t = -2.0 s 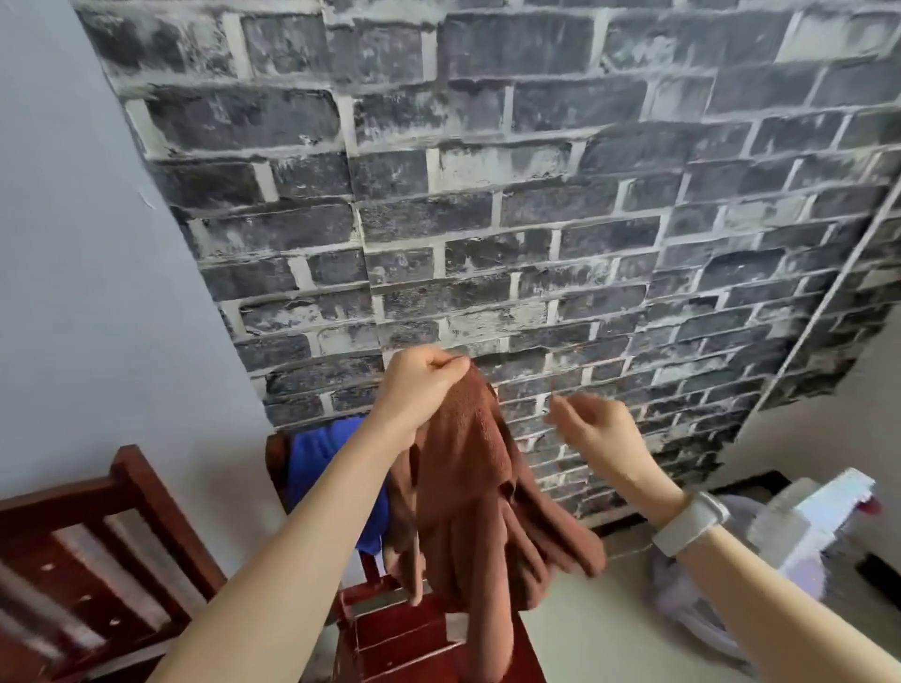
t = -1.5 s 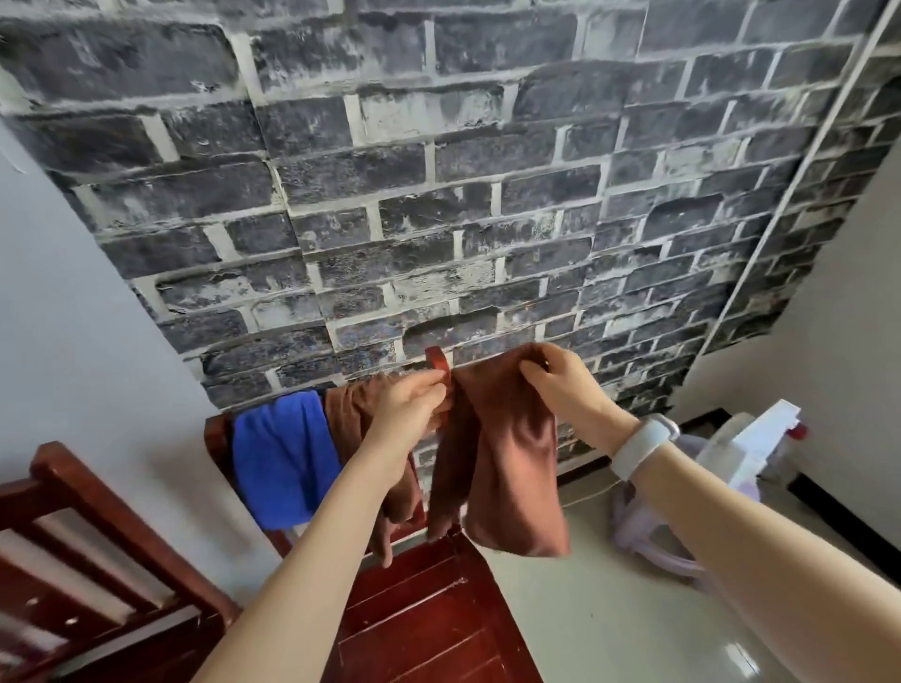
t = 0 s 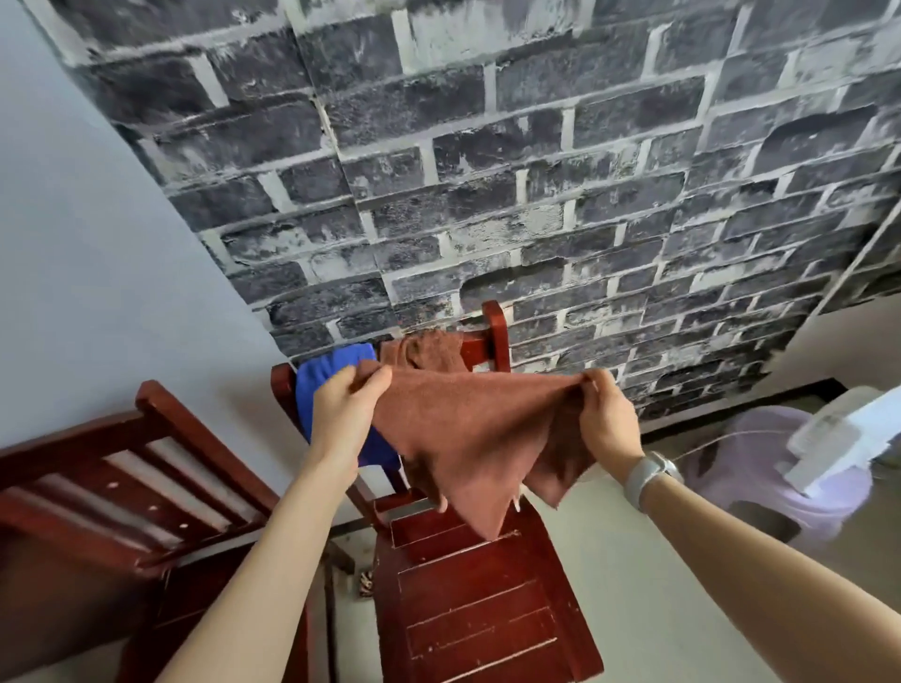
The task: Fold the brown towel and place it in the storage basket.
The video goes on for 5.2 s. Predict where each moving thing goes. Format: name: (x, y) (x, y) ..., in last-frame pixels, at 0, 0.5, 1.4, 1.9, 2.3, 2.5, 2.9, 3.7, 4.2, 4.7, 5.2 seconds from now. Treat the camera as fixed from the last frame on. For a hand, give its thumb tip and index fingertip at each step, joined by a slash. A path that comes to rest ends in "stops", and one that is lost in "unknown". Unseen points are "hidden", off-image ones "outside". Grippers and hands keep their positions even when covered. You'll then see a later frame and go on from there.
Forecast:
brown towel: (476, 437) (519, 468) (494, 475) (513, 448) (529, 502) (610, 530) (620, 509) (525, 511) (477, 512) (478, 491) (450, 484)
left hand: (386, 365)/(388, 380) (485, 405)/(488, 395) (403, 400)/(412, 385) (383, 431)/(384, 426) (373, 467)/(373, 445) (407, 510)/(407, 488) (498, 550)/(490, 520) (415, 496)/(411, 486) (365, 512)/(369, 490) (349, 486)/(351, 476) (324, 518)/(328, 506)
right hand: (588, 379)/(581, 378) (500, 357)/(489, 357) (580, 368)/(569, 370) (662, 375)/(647, 374) (631, 405)/(622, 415) (604, 442)/(599, 444) (607, 433)/(588, 432) (642, 467)/(629, 437) (607, 446)/(579, 435) (584, 424)/(586, 421) (557, 446)/(558, 440)

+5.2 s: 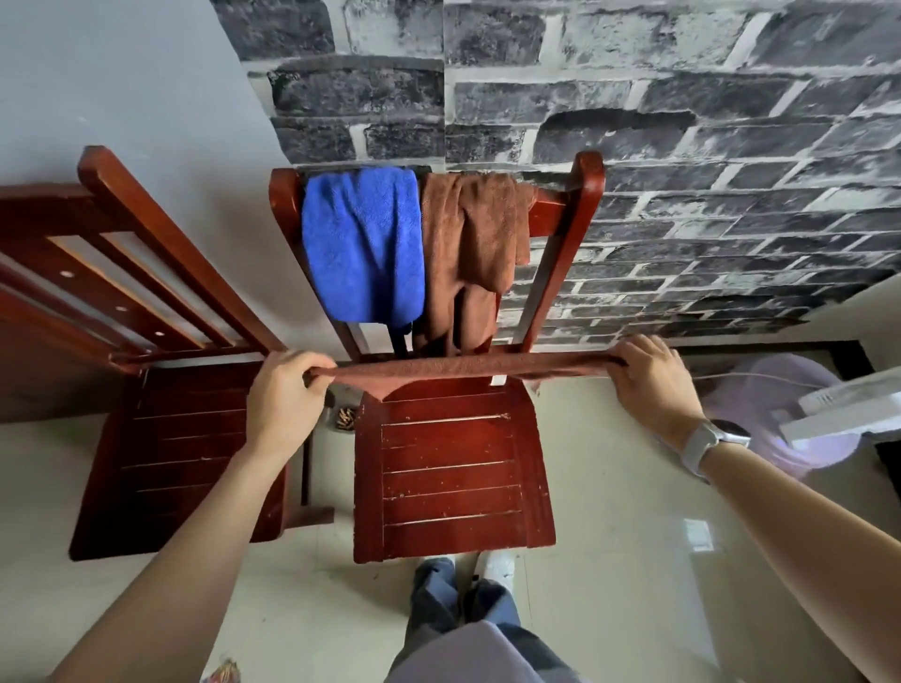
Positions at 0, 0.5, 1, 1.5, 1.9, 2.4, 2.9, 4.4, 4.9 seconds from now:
brown towel: (465, 369) (452, 490) (451, 485) (452, 487) (452, 491) (452, 493) (449, 501) (507, 556) (508, 519)
left hand: (322, 378)/(329, 366) (350, 578)/(362, 569) (392, 453)/(391, 428) (399, 433)/(401, 430) (390, 439)/(390, 439) (391, 443)/(390, 441) (383, 454)/(383, 449) (340, 499)/(352, 484) (336, 484)/(342, 471)
right hand: (609, 364)/(611, 356) (555, 558)/(544, 554) (522, 454)/(508, 435) (514, 429)/(514, 425) (526, 435)/(514, 432) (519, 436)/(523, 436) (540, 455)/(542, 456) (718, 484)/(718, 479) (702, 460)/(706, 452)

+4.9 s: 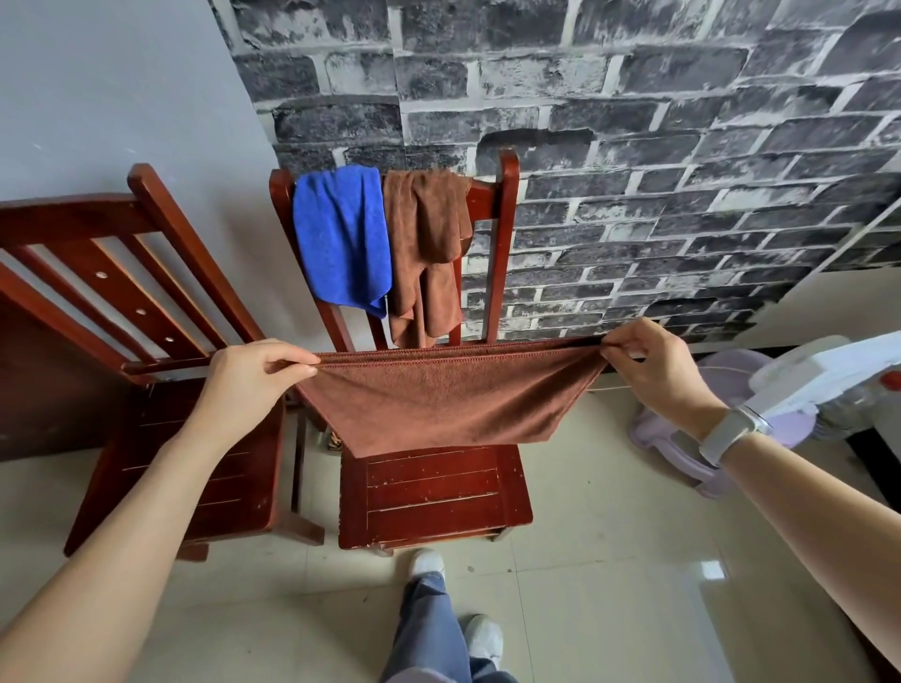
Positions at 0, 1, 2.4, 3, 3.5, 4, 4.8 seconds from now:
brown towel: (450, 399) (415, 341) (430, 444) stops
left hand: (312, 369)/(317, 359) (306, 335)/(304, 333) (350, 436)/(356, 427) (358, 418)/(359, 409) (360, 411)/(357, 411) (414, 438)/(414, 418) (389, 425)/(376, 405)
right hand: (603, 350)/(604, 341) (547, 318)/(541, 311) (507, 425)/(505, 419) (500, 401)/(498, 397) (502, 400)/(513, 399) (435, 438)/(432, 418) (515, 423)/(527, 411)

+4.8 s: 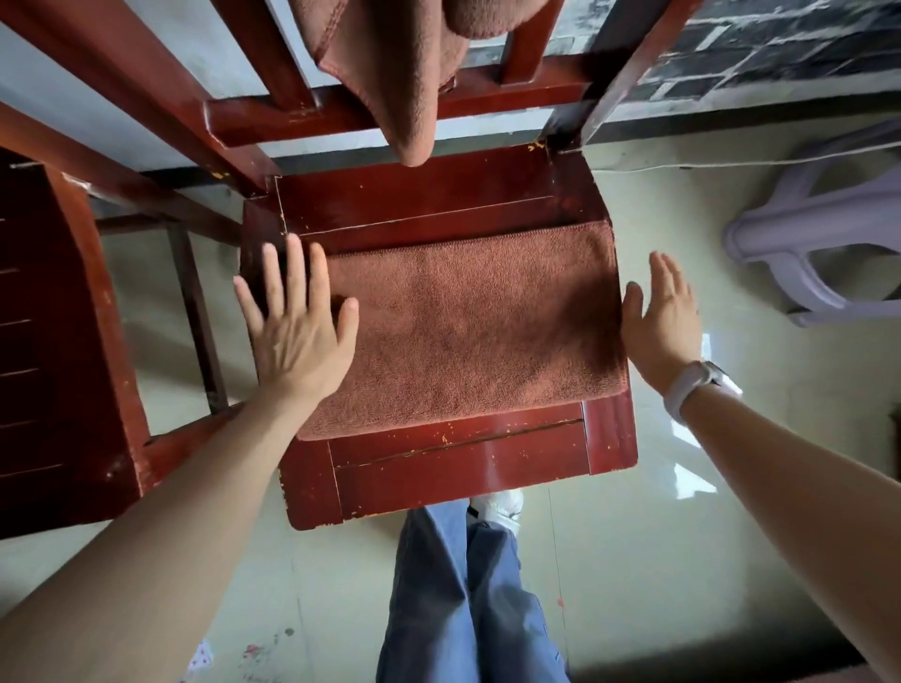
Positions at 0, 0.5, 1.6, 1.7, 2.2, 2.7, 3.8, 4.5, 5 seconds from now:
brown towel: (458, 330) (451, 328) (363, 352) (366, 349) (349, 358) (348, 359) (359, 340) (368, 341) (456, 311)
left hand: (352, 298)/(312, 245) (405, 373)/(391, 318) (319, 404)/(308, 385) (323, 405)/(310, 380) (314, 411)/(299, 386) (319, 412)/(299, 384) (362, 380)/(331, 328) (340, 288)/(329, 245) (369, 296)/(351, 282)
right hand: (629, 281)/(651, 251) (606, 308)/(607, 323) (317, 263)/(302, 240) (313, 262)/(302, 243) (316, 268)/(310, 252) (307, 277)/(300, 266) (378, 327)/(360, 279) (428, 382)/(449, 380) (530, 311)/(541, 310)

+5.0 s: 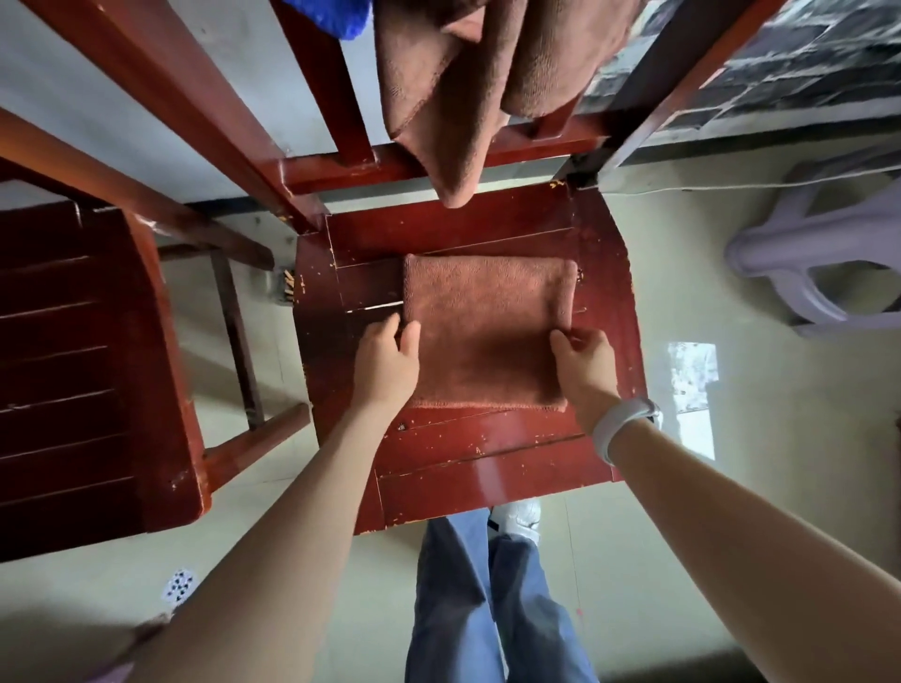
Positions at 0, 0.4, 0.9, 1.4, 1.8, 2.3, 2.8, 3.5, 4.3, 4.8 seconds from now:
brown towel: (487, 332) (514, 343) outside outside outside outside outside outside outside hidden
left hand: (410, 320)/(391, 307) (440, 332)/(438, 329) outside outside outside outside outside outside unknown
right hand: (554, 332)/(564, 330) (582, 346)/(588, 331) outside outside outside outside outside outside unknown

